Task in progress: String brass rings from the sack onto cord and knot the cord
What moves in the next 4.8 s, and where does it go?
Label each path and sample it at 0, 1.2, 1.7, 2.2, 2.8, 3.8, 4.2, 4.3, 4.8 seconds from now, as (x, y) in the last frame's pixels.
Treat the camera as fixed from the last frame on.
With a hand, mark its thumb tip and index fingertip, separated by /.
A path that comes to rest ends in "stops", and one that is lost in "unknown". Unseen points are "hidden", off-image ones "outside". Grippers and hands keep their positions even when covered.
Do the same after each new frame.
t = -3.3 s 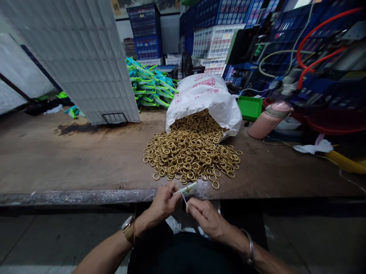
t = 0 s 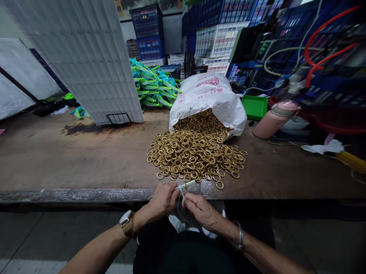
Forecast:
small blade with white wrapped handle: hidden (186, 184) (187, 189) (181, 197) hidden (194, 209) (193, 206) (189, 199) (178, 175)
thin white cord: (181, 201) (183, 209) (181, 211) (180, 213) (180, 220) (184, 201) (181, 200) (179, 195) (176, 190)
right hand: (185, 201)/(185, 210) (182, 194)/(184, 202) (183, 198)/(183, 205) (182, 190)/(184, 195) (176, 197)/(185, 203) (177, 179)/(185, 185) (171, 178)/(176, 186) (174, 174)/(177, 180) (172, 196)/(175, 196)

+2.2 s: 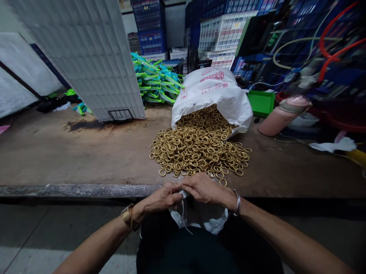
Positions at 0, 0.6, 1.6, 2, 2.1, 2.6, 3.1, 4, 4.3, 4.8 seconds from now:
small blade with white wrapped handle: (184, 194) hidden (197, 207) (196, 203) (193, 196) (181, 172) (176, 174) (191, 198) (188, 198) (180, 203)
thin white cord: (183, 210) (183, 217) (187, 198) (184, 197) (182, 192) (179, 187) (177, 182) (183, 188) (181, 199) (169, 187)
left hand: (184, 198)/(192, 201) (187, 205)/(194, 211) (191, 206)/(185, 215) (194, 202)/(187, 212) (190, 194)/(181, 206) (177, 173)/(177, 185) (173, 172)/(172, 184) (185, 194)/(177, 206) (185, 195)/(179, 207) (184, 196)/(186, 212)
right hand: (184, 187)/(187, 192) (179, 194)/(188, 200) (180, 176)/(188, 183) (173, 175)/(179, 183) (177, 171)/(180, 177) (175, 193)/(177, 193) (185, 184)/(185, 194) (187, 191)/(193, 192) (187, 191)/(192, 195) (188, 194)/(187, 197)

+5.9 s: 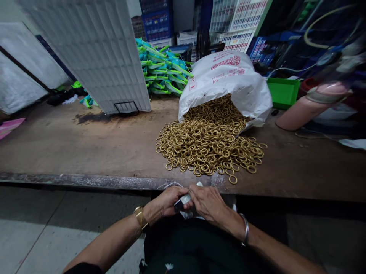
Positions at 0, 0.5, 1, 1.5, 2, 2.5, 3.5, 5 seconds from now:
small blade with white wrapped handle: (184, 200) (189, 188) (183, 178) (188, 182) (196, 203) (209, 222) (207, 216) (194, 183)
thin white cord: (175, 184) (172, 181) (182, 191) (171, 175) (176, 185) (187, 196) (197, 200) (191, 197)
left hand: (194, 191)/(193, 199) (192, 187)/(191, 196) (181, 174)/(188, 180) (186, 180)/(191, 187) (191, 199)/(200, 214) (201, 220)/(208, 228) (200, 211)/(191, 225) (190, 184)/(189, 195)
right hand: (193, 194)/(192, 198) (191, 198)/(189, 201) (190, 206)/(189, 213) (197, 187)/(196, 194) (198, 202)/(198, 207) (195, 197)/(195, 204) (201, 191)/(204, 199) (198, 205)/(195, 216)

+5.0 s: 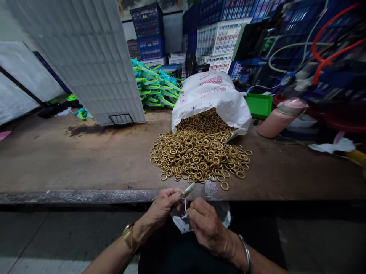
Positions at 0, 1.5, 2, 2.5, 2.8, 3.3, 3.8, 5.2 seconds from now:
small blade with white wrapped handle: (187, 191) (183, 223) (183, 227) (181, 232) (179, 239) (177, 240) (179, 243) hidden
thin white cord: (185, 205) (181, 207) (180, 212) (178, 217) (177, 225) (179, 228) (179, 224) hidden
left hand: (184, 192)/(183, 203) (189, 211)/(192, 224) (189, 218)/(192, 229) (189, 227)/(191, 229) (190, 234)/(190, 231) (183, 232)/(187, 225) (185, 231)/(191, 228) (207, 221)/(200, 231)
right hand: (192, 213)/(189, 225) (184, 207)/(181, 216) (183, 212)/(181, 222) (183, 218)/(175, 219) (183, 228)/(176, 232) (182, 228)/(174, 230) (183, 223)/(178, 228) (195, 213)/(199, 227)

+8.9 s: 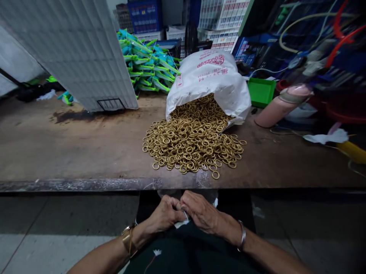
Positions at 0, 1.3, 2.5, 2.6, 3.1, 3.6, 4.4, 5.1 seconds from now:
small blade with white wrapped handle: (182, 221) (185, 227) (184, 227) (184, 227) (183, 227) (183, 226) (182, 230) (181, 230)
thin white cord: hidden (188, 205) (186, 208) (186, 208) (186, 208) (186, 208) (186, 213) (187, 220)
left hand: (189, 218)/(179, 218) (195, 213)/(189, 225) (192, 214)/(183, 220) (192, 214)/(183, 220) (192, 214)/(184, 218) (193, 215)/(184, 218) (194, 216)/(185, 221) (190, 215)/(183, 225)
right hand: (184, 206)/(183, 213) (188, 205)/(185, 207) (191, 211)/(192, 204) (191, 211)/(192, 204) (191, 213)/(194, 209) (191, 216)/(196, 209) (191, 214)/(195, 207) (188, 220)/(194, 213)

